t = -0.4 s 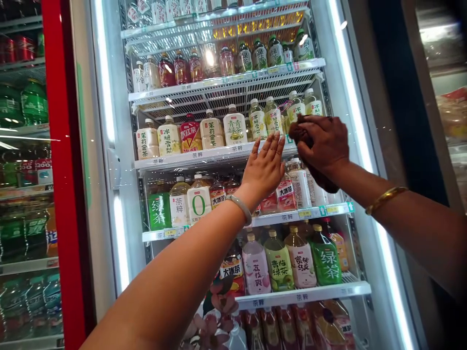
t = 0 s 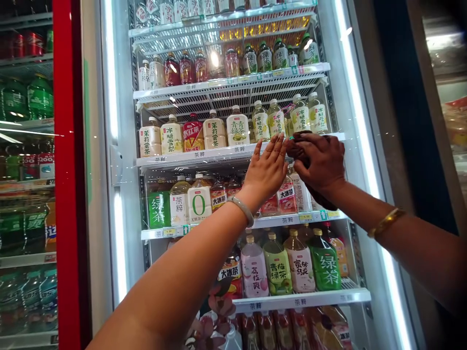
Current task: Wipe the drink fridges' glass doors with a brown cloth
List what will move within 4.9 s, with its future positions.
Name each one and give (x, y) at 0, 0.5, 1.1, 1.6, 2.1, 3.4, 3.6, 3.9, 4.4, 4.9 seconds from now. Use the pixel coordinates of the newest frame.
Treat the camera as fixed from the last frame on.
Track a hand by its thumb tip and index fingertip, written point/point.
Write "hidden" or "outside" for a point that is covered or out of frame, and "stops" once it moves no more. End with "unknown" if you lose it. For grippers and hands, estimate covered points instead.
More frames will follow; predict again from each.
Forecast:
brown cloth: (306, 163) (333, 179) (321, 180) (318, 187) (319, 200) (341, 198) (330, 234) (330, 223) (321, 269) (314, 273)
left hand: (286, 163)/(289, 139) (286, 164)/(290, 141) (285, 166)/(287, 141) (299, 182)/(296, 158) (303, 192)/(299, 168) (301, 214)/(301, 189) (302, 216)/(300, 191) (296, 242)/(295, 217) (283, 282)/(282, 257) (280, 290)/(272, 260)
right hand: (297, 159)/(297, 145) (324, 166)/(325, 151) (314, 169)/(315, 154) (313, 177)/(314, 163) (315, 189)/(316, 175) (334, 195)/(338, 178) (322, 228)/(325, 213) (324, 223)/(326, 208) (313, 269)/(313, 251) (309, 278)/(308, 259)

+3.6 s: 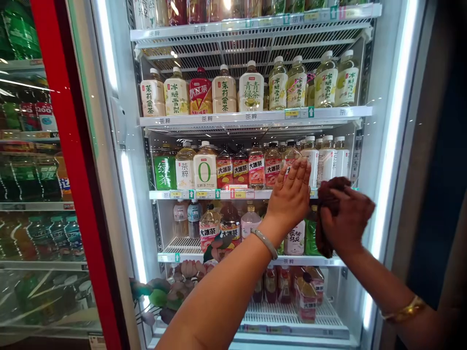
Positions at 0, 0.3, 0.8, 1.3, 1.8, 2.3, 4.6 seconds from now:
brown cloth: (329, 208) (332, 198) (314, 236) (307, 239) (288, 252) (272, 253) (238, 236)
left hand: (305, 190)/(309, 165) (295, 213)/(299, 189) (277, 244)/(280, 224) (273, 249)/(270, 225) (256, 256)/(255, 233) (244, 257)/(243, 233) (256, 296)/(249, 257)
right hand: (322, 203)/(329, 189) (326, 198)/(332, 184) (306, 236)/(310, 221) (301, 242)/(304, 227) (280, 255)/(282, 244) (267, 261)/(268, 250) unknown

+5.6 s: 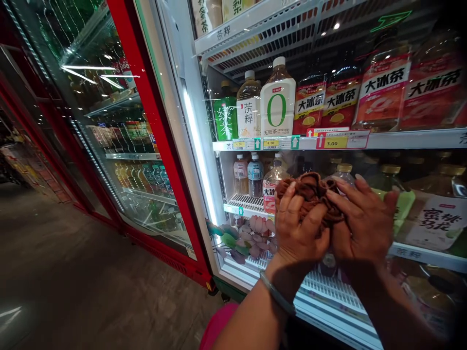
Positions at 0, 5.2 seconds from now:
brown cloth: (312, 194) (267, 194)
left hand: (324, 223)/(325, 207) (276, 206)/(277, 200)
right hand: (339, 214)/(332, 193) (298, 205)/(296, 190)

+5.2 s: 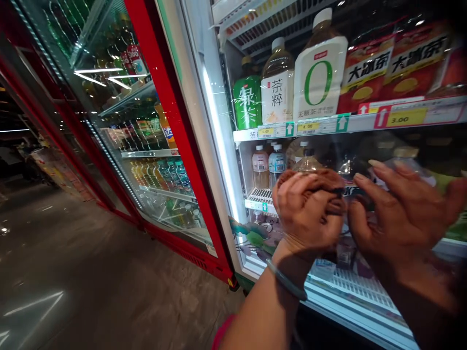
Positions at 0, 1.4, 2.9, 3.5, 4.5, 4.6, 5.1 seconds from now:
brown cloth: (315, 187) (289, 178) (436, 168) outside outside outside outside
left hand: (329, 201)/(332, 194) (288, 178)/(290, 163) (436, 188)/outside outside outside outside outside
right hand: (360, 199)/(358, 180) (416, 175)/(429, 149) outside outside outside outside outside

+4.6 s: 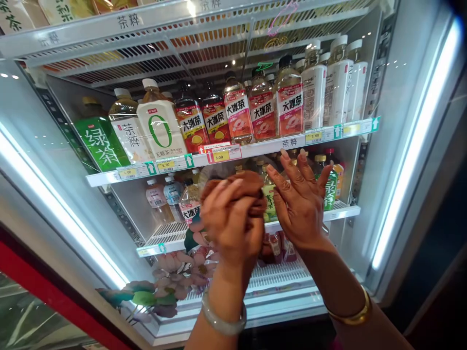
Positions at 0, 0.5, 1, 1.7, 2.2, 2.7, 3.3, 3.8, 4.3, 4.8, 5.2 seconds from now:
brown cloth: (241, 193) (247, 194) (235, 192) (227, 196) (272, 186) (321, 183) (315, 181) (349, 170) (381, 159) (379, 162) (349, 164)
left hand: (248, 207)/(255, 197) (257, 207)/(264, 198) (240, 200)/(243, 188) (231, 197)/(228, 181) (241, 232)/(246, 162) (252, 203)/(266, 181) (281, 208)/(311, 201) (259, 199)/(270, 187) (316, 201)/(293, 157) (327, 206)/(304, 163) (329, 208)/(304, 164)
right hand: (277, 190)/(269, 165) (278, 191)/(272, 168) (287, 187)/(276, 170) (288, 187)/(279, 168) (264, 232)/(267, 188) (306, 180)/(308, 153) (300, 189)/(304, 167) unknown

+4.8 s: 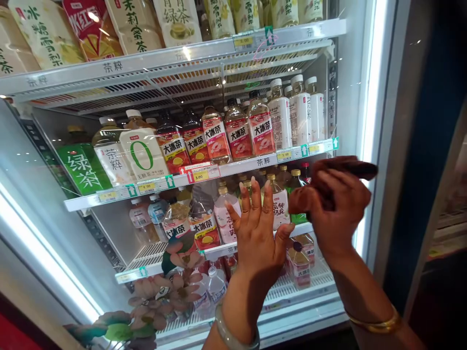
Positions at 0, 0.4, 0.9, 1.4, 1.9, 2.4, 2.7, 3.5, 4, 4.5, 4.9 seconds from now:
brown cloth: (330, 183) (307, 184) (322, 189) (319, 198) (336, 214) (319, 220) (333, 224) (312, 218) (292, 218) (262, 220) (231, 233)
left hand: (288, 225)/(266, 186) (289, 227)/(266, 187) (316, 234)/(291, 193) (318, 237)/(294, 197) (312, 250)/(300, 219) (311, 251)/(292, 219) (300, 249)/(284, 220) (261, 255)/(243, 226) (234, 261)/(213, 231) (218, 266)/(196, 234) (200, 275)/(178, 240)
right hand: (304, 193)/(315, 176) (294, 199)/(299, 184) (307, 198)/(315, 182) (307, 212)/(309, 196) (325, 222)/(333, 206) (310, 237)/(307, 222) (314, 233)/(323, 214) (286, 233)/(290, 217) (270, 230)/(274, 215) (242, 239)/(242, 223) (220, 252)/(211, 241)

